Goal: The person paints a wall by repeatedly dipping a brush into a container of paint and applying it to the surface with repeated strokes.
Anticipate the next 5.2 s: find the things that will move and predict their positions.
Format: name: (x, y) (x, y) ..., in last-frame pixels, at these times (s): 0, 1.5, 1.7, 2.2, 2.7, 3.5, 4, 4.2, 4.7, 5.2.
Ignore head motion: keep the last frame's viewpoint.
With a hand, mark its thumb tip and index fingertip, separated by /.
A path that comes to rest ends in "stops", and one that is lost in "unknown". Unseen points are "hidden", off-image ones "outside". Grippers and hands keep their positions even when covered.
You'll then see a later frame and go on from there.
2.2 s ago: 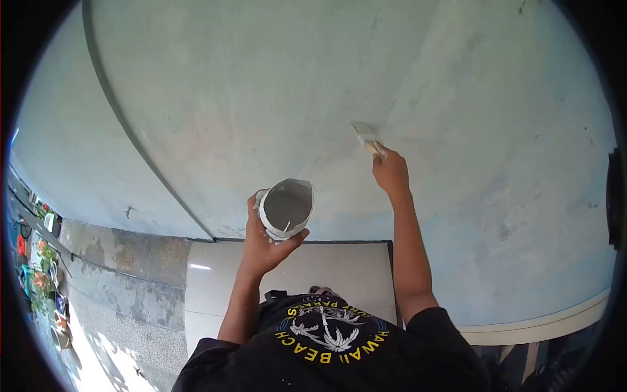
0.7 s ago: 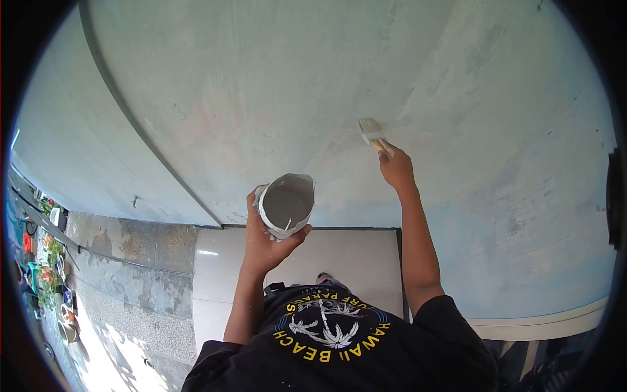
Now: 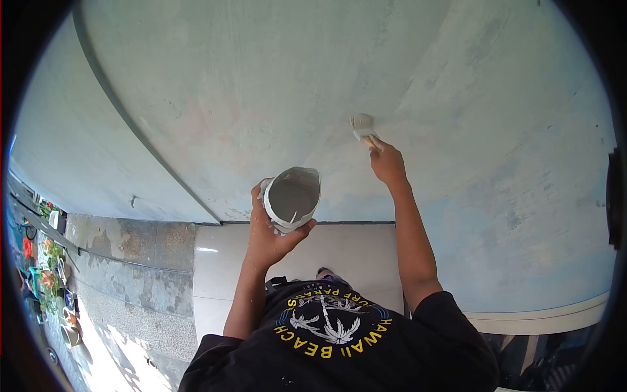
wooden-handled paintbrush: (367, 136) (369, 139) (374, 145) (380, 138) (384, 144) (366, 135) (362, 142) (343, 198) (398, 89) (349, 149)
right hand: (373, 148)/(374, 139) (373, 149)/(375, 140) (381, 157)/(382, 147) (387, 147)/(388, 143) (389, 162)/(394, 150) (375, 142)/(379, 130) (361, 159)/(362, 143) (344, 202)/(346, 197) (398, 111)/(407, 92) (354, 156)/(357, 147)

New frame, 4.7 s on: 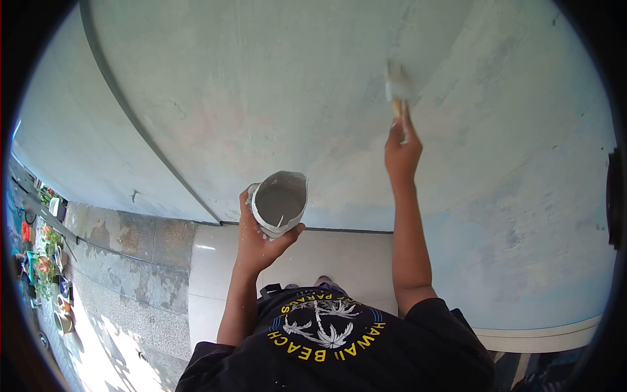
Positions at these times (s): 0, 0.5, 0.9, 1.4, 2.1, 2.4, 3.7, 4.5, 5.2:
wooden-handled paintbrush: (397, 99) (346, 161) (375, 98) (339, 161) (332, 188) (363, 102) (325, 158) (362, 144) (349, 171)
cut plastic paint container: (279, 204) (273, 207) (265, 207) (265, 206) (262, 207) (257, 202) (239, 223) (224, 231) (252, 207)
left hand: (301, 226)/(265, 186) (296, 230)/(259, 191) (289, 227)/(252, 192) (287, 227)/(251, 191) (283, 226)/(249, 194) (280, 222)/(246, 189) (263, 245)/(225, 208) (252, 252)/(210, 215) (281, 227)/(241, 193)
right hand: (395, 122)/(406, 102) (350, 168)/(354, 159) (372, 119)/(382, 100) (343, 168)/(347, 162) (331, 188)/(333, 185) (369, 118)/(372, 110) (324, 175)/(330, 164) (362, 163)/(356, 170) (354, 184)/(347, 190)

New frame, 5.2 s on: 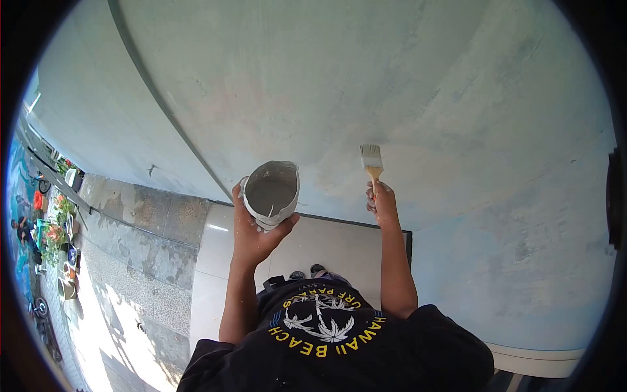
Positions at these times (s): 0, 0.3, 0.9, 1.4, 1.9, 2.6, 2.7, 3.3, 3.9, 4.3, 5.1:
wooden-handled paintbrush: (373, 167) (411, 136) (371, 205) (463, 113) (425, 134) (424, 140) (467, 115) (413, 143) (386, 171) (424, 134) (402, 163)
cut plastic paint container: (270, 194) (299, 179) (343, 168) (343, 157) (320, 133) (307, 122) (308, 124) (319, 122) (332, 125) (337, 125) (347, 126)
left hand: (298, 217)/(261, 180) (324, 201)/(285, 164) (365, 194)/(334, 156) (365, 183)/(334, 150) (336, 160)/(316, 125) (314, 152)/(307, 114) (314, 153)/(308, 114) (328, 152)/(319, 112) (343, 155)/(331, 117) unknown
right hand: (377, 180)/(370, 185) (415, 149)/(405, 153) (372, 204)/(370, 214) (465, 136)/(453, 144) (427, 151)/(416, 162) (426, 154)/(412, 164) (461, 132)/(447, 139) (414, 157)/(404, 170) (387, 180)/(378, 191) (426, 144)/(419, 158) (405, 170)/(399, 183)

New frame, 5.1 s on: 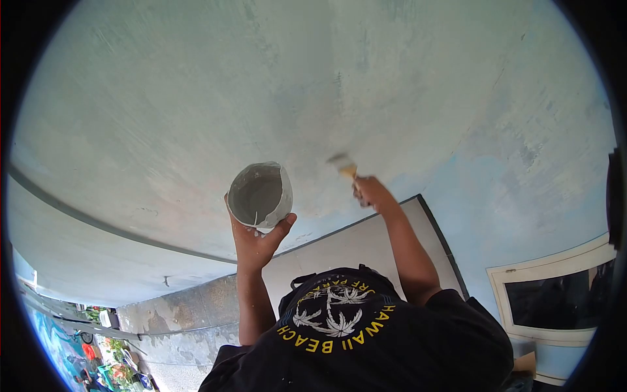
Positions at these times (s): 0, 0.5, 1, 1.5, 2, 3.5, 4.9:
wooden-handled paintbrush: (347, 169) (341, 152) (358, 92) (346, 182) (350, 61) (349, 167) (356, 153)
cut plastic paint container: (261, 196) (264, 187) (262, 172) (263, 173) (268, 171) (275, 184) (268, 197)
left hand: (291, 216)/(255, 188) (293, 207)/(262, 180) (291, 195)/(262, 167) (290, 195)/(261, 166) (296, 194)/(268, 164) (308, 204)/(274, 177) (301, 220)/(266, 191)
right hand: (354, 173)/(354, 189) (344, 167)/(343, 182) (360, 116)/(357, 137) (351, 190)/(350, 205) (359, 84)/(354, 102) (351, 180)/(353, 186) (362, 165)/(363, 184)

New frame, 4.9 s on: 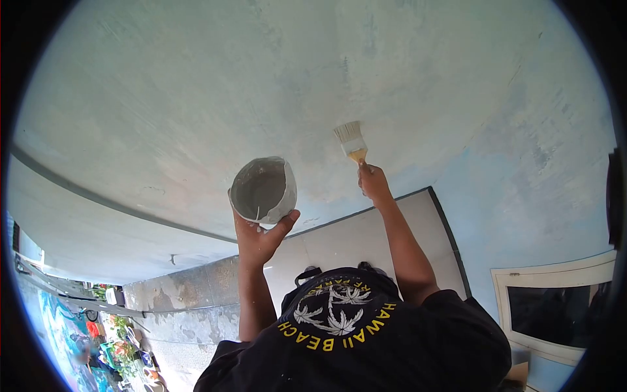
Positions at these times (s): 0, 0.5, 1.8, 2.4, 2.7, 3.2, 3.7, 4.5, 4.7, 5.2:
wooden-handled paintbrush: (356, 149) (358, 121) (362, 60) (385, 191) (436, 202) (437, 232) (430, 238) (451, 222) (455, 218) (467, 208)
cut plastic paint container: (263, 191) (275, 184) (303, 204) (336, 213) (357, 215) (393, 219) (385, 221) (394, 216) (397, 214) (417, 202)
left hand: (294, 216)/(261, 185) (305, 208)/(272, 177) (335, 228)/(296, 195) (359, 235)/(322, 198) (372, 234)/(344, 197) (398, 240)/(383, 193) (403, 247)/(391, 196) (409, 242)/(397, 192) (413, 242)/(403, 192) (425, 232)/(412, 182)
right hand: (361, 162)/(360, 181) (365, 135)/(363, 156) (370, 92)/(364, 112) (394, 203)/(391, 208) (462, 223)/(460, 204) (491, 242)/(481, 229) (469, 235)/(467, 237) (484, 230)/(484, 235) (485, 233)/(487, 235) (497, 209)/(493, 204)

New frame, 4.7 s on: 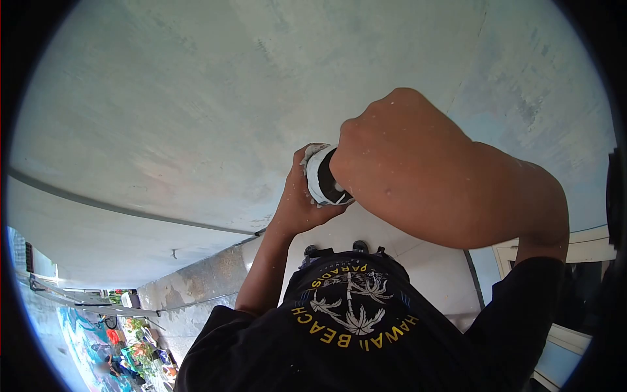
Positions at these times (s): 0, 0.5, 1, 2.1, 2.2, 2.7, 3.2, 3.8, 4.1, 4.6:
wooden-handled paintbrush: (338, 162) (352, 147) (363, 96) (412, 123) (422, 110) (352, 162) (293, 173) (306, 175) (284, 108) (304, 166)
cut plastic paint container: (321, 175) (339, 159) (343, 147) (340, 138) (333, 138) (270, 172) (223, 207) (197, 223) (196, 217) (196, 214)
left hand: (347, 206)/(325, 151) (354, 192)/(332, 139) (355, 184)/(332, 129) (353, 167)/(330, 121) (348, 168)/(325, 123) (293, 180)/(264, 169) (244, 214)/(222, 207) (212, 233)/(197, 221) (211, 229)/(196, 213) (210, 227)/(199, 211)
right hand: (390, 178)/(395, 180) (403, 143)/(399, 138) (430, 99)/(423, 84) (486, 127)/(472, 99) (485, 119)/(477, 96) (368, 179)/(359, 180) (299, 183)/(296, 187) (309, 179)/(311, 183) (290, 123)/(288, 132) (306, 170)/(312, 178)

